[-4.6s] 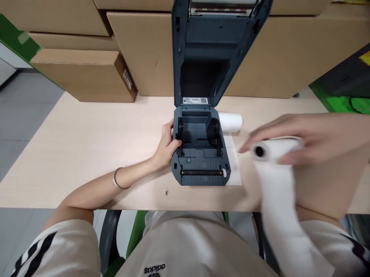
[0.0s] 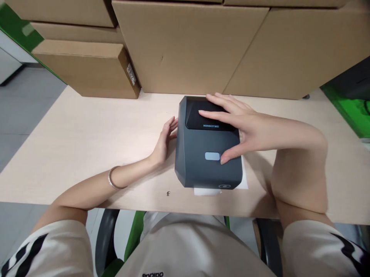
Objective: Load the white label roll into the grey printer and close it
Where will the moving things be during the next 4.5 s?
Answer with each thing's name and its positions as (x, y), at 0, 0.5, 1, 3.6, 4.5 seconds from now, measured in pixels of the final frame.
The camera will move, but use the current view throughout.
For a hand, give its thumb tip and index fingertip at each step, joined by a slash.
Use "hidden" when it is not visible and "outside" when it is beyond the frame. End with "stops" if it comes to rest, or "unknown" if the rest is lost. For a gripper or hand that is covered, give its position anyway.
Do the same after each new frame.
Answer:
large white label roll: (237, 122) (237, 122) (237, 122) (267, 139) (202, 129)
grey label printer with hinged lid: (209, 141) (214, 133) (204, 122) stops
right hand: (216, 157)/(198, 114) (226, 167)/(210, 124) (223, 98)/(228, 49) (260, 160)/(240, 125) (199, 141)/(192, 121)

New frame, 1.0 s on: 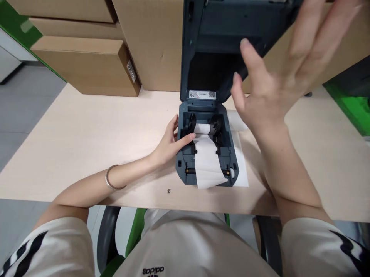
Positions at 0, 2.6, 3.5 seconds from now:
large white label roll: (235, 120) (268, 136) (202, 127)
left hand: (194, 134)/(184, 111) (183, 135)/(188, 114) (183, 135)/(187, 115)
right hand: (224, 95)/(229, 45) (261, 157)/(241, 122) (200, 139)/(192, 118)

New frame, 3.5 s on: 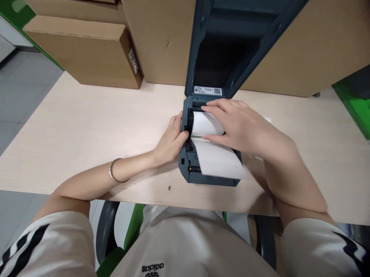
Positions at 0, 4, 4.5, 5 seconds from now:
large white label roll: (207, 124) (209, 124) (206, 123) (227, 121)
right hand: (204, 136)/(197, 114) (246, 75)/(251, 77) (208, 134)/(197, 115) unknown

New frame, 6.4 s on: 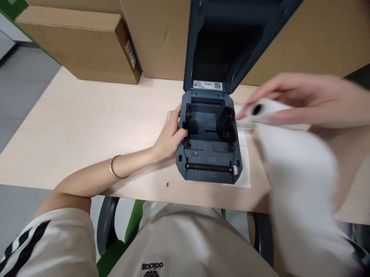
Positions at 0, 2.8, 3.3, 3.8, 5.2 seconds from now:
small white paper roll: (271, 112) hidden hidden (205, 125) hidden
grey label printer with hinged lid: (208, 114) (214, 133) (223, 123) (209, 113) (210, 108)
right hand: (267, 115)/(245, 106) (222, 132)/(211, 83) (248, 123)/(242, 65) (253, 59)/(249, 84) unknown

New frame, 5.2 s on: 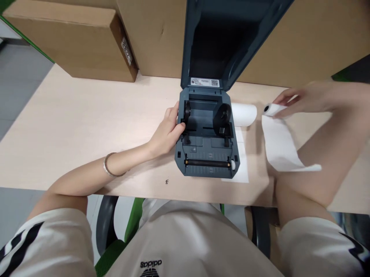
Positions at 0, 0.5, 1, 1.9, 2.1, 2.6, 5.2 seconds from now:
large white label roll: (244, 115) (244, 115) (229, 115) (204, 117) stops
grey label printer with hinged lid: (206, 110) (206, 110) (206, 110) (206, 110) (206, 110) (206, 110) (212, 105)

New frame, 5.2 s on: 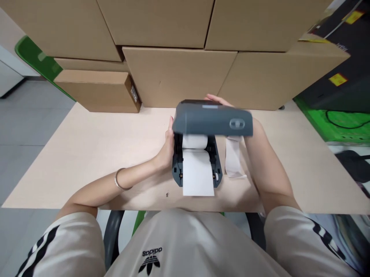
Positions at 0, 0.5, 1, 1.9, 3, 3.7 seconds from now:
large white label roll: (195, 141) (195, 141) (190, 140) (218, 127) hidden (222, 129)
small white paper roll: (234, 138) (234, 138) (234, 138) hidden (208, 134) (192, 140)
right hand: (217, 109)/(203, 97) (223, 83)/(221, 75) (194, 148)/(190, 137) (219, 136)/(212, 123) (207, 140)/(197, 134) (202, 201)/(188, 173)

